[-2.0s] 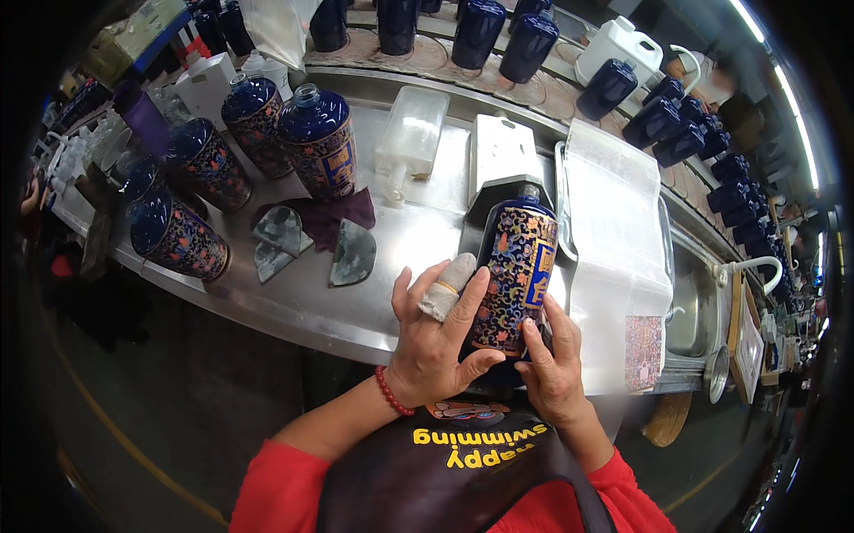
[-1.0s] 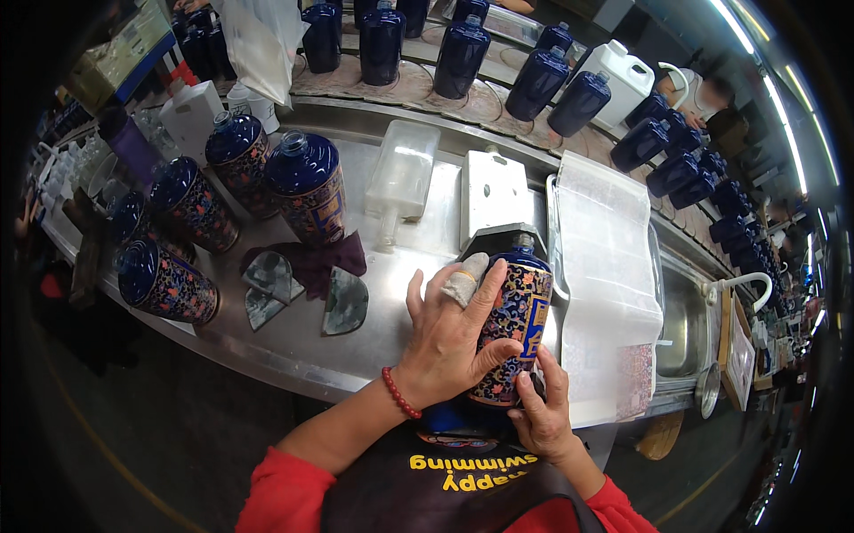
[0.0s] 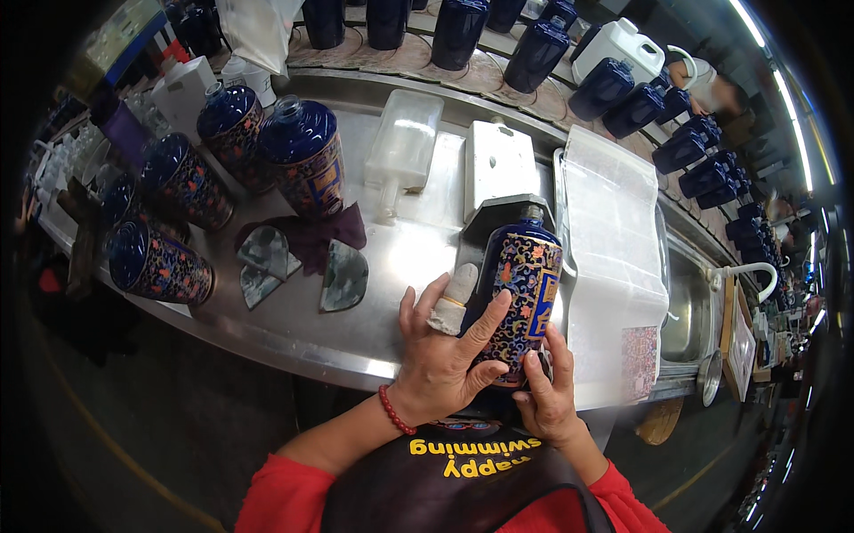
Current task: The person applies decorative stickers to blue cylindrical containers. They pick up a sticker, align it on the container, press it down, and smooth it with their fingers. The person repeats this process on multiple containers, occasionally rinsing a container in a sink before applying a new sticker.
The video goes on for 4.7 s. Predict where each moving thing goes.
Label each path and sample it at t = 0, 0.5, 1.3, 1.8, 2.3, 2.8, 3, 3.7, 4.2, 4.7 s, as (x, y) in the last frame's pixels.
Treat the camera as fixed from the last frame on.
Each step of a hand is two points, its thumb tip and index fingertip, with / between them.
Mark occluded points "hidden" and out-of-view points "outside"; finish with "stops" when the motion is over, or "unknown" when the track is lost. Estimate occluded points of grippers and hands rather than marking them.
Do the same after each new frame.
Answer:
black squeegee with felt edge: hidden hidden hidden hidden (515, 329) (568, 353) (547, 354) (543, 299) (564, 271) (578, 305)
left hand: (509, 370)/(498, 291) (524, 384)/(495, 285) (488, 417)/(483, 346) (479, 416)/(478, 360) (487, 372)/(467, 308) (499, 379)/(466, 294) (499, 381)/(469, 298) (504, 380)/(468, 303) (500, 380)/(478, 307) (497, 378)/(488, 299)

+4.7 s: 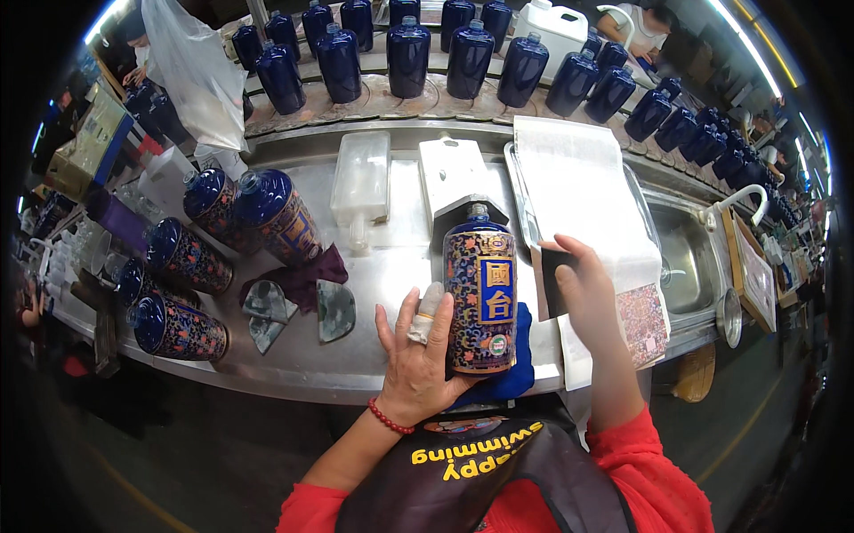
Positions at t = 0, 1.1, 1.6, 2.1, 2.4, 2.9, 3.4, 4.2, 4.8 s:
left hand: (492, 370)/(457, 298) (480, 370)/(461, 301) (475, 369)/(459, 300) (476, 368)/(459, 300) (476, 367)/(479, 319) (472, 379)/(497, 364) (486, 371)/(474, 314) (477, 374)/(452, 315) (505, 357)/(484, 265)
right hand: (556, 271)/(548, 242) (520, 376)/(507, 357) (516, 377)/(503, 359) (515, 379)/(498, 364) (516, 373)/(498, 355) (528, 356)/(518, 335) (501, 297)/(504, 245) (499, 301)/(503, 248) (500, 313)/(502, 264)

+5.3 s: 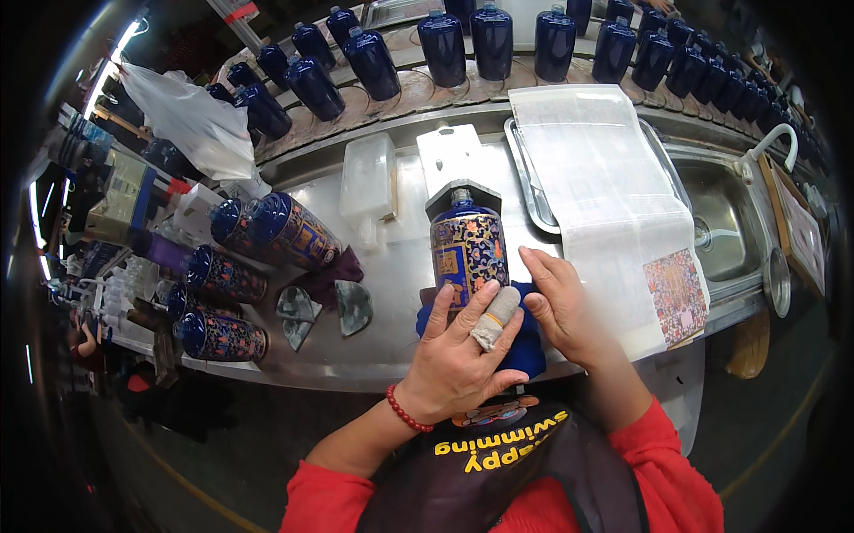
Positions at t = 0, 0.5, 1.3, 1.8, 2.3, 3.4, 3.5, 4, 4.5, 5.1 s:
left hand: (522, 377)/(521, 314) (482, 351)/(468, 301) (477, 354)/(474, 314) (477, 353)/(471, 313) (473, 354)/(475, 314) (498, 379)/(479, 306) (498, 371)/(471, 290) (519, 351)/(483, 251) (528, 337)/(493, 232) (517, 392)/(499, 319)
right hand: (523, 298)/(524, 250) (515, 344)/(518, 288) (509, 382)/(496, 355) (507, 375)/(497, 346) (507, 368)/(499, 336) (505, 356)/(510, 306) (504, 356)/(509, 307) (505, 356)/(508, 309) (508, 357)/(509, 307) (510, 352)/(508, 302)

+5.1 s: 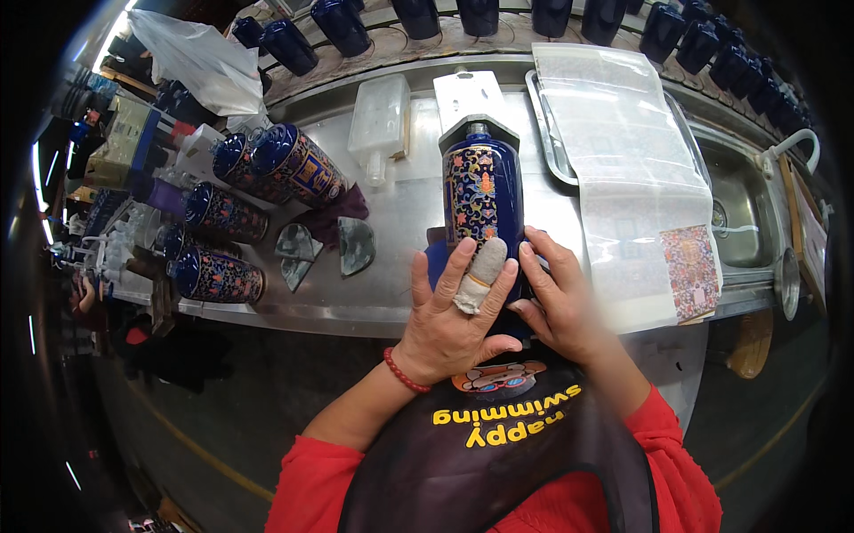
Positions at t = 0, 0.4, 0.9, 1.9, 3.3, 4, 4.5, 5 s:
black squeegee with felt edge: hidden hidden hidden (535, 265) (562, 261) (560, 265) (557, 254) (557, 244)
left hand: (523, 346)/(509, 264) (500, 341)/(476, 264) (516, 349)/(517, 298) (497, 307)/(447, 232) (491, 298)/(488, 244) (516, 330)/(506, 259) (512, 300)/(486, 201) (526, 287)/(508, 191)
right hand: (518, 304)/(521, 246) (518, 305)/(520, 247) (532, 298)/(533, 253) (537, 248)/(539, 235) (559, 243)/(557, 236) (557, 246)/(555, 238) (557, 234)/(555, 224) (562, 223)/(559, 215)

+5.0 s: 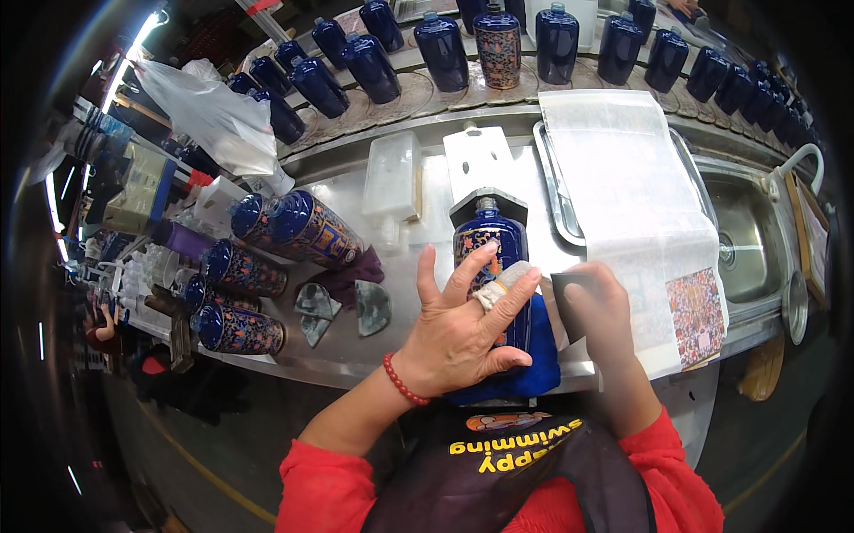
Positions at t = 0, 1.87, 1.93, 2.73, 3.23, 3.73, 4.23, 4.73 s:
blue ceramic bottle with floral decal: (491, 286) (492, 287) (491, 287) (482, 287) (479, 287) (474, 286) (472, 288) (492, 286)
floral patterned decal sheet: (695, 316) (695, 316) (695, 316) (695, 316) (689, 313) (718, 288) (714, 260) (739, 223)
left hand: (530, 358)/(515, 265) (504, 363)/(455, 295) (505, 364)/(458, 295) (495, 364)/(454, 297) (492, 360)/(448, 296) (488, 360)/(441, 297) (489, 368)/(439, 301) (506, 365)/(449, 292)
right hand: (568, 288)/(565, 279) (559, 303)/(559, 287) (556, 305)/(557, 287) (687, 308)/(680, 286) (701, 265)/(711, 273) (748, 247)/(750, 249) (729, 253)/(733, 249) (754, 187)/(760, 187)

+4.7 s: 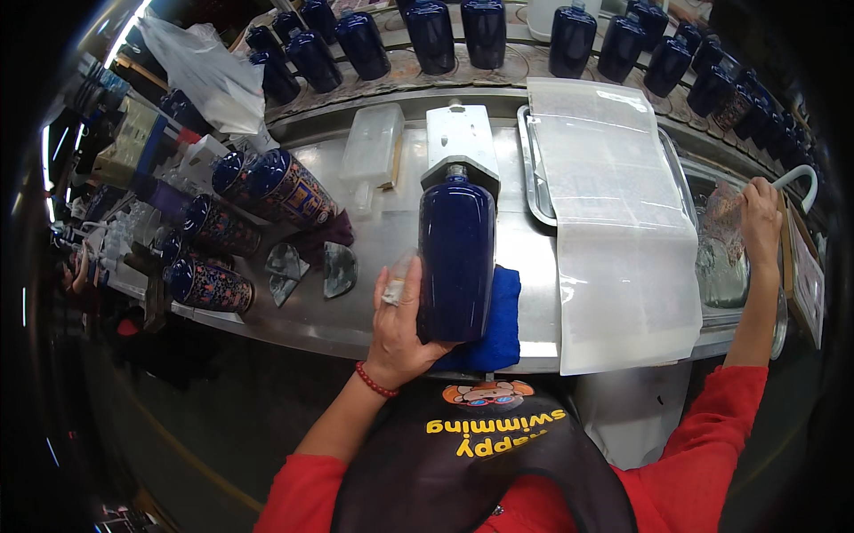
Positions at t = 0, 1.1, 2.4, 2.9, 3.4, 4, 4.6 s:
blue ceramic bottle with floral decal: (456, 257) (442, 296) (457, 257) (464, 257) (463, 257) (463, 255) (452, 255)
floral patterned decal sheet: (722, 229) (499, 272) (456, 258) (463, 260) (463, 262) (464, 260) (451, 259)
left hand: (465, 338)/(412, 258) (474, 285)/(467, 265) (444, 256)/(429, 203) (479, 311)/(448, 233) (471, 345)/(428, 271) (473, 324)/(457, 261) (456, 274)/(426, 210)
right hand: (741, 196)/(747, 197) (555, 253)/(602, 244) (494, 254)/(497, 199) (486, 292)/(498, 227) (485, 282)/(500, 207) (477, 298)/(484, 230) (468, 263)/(476, 200)

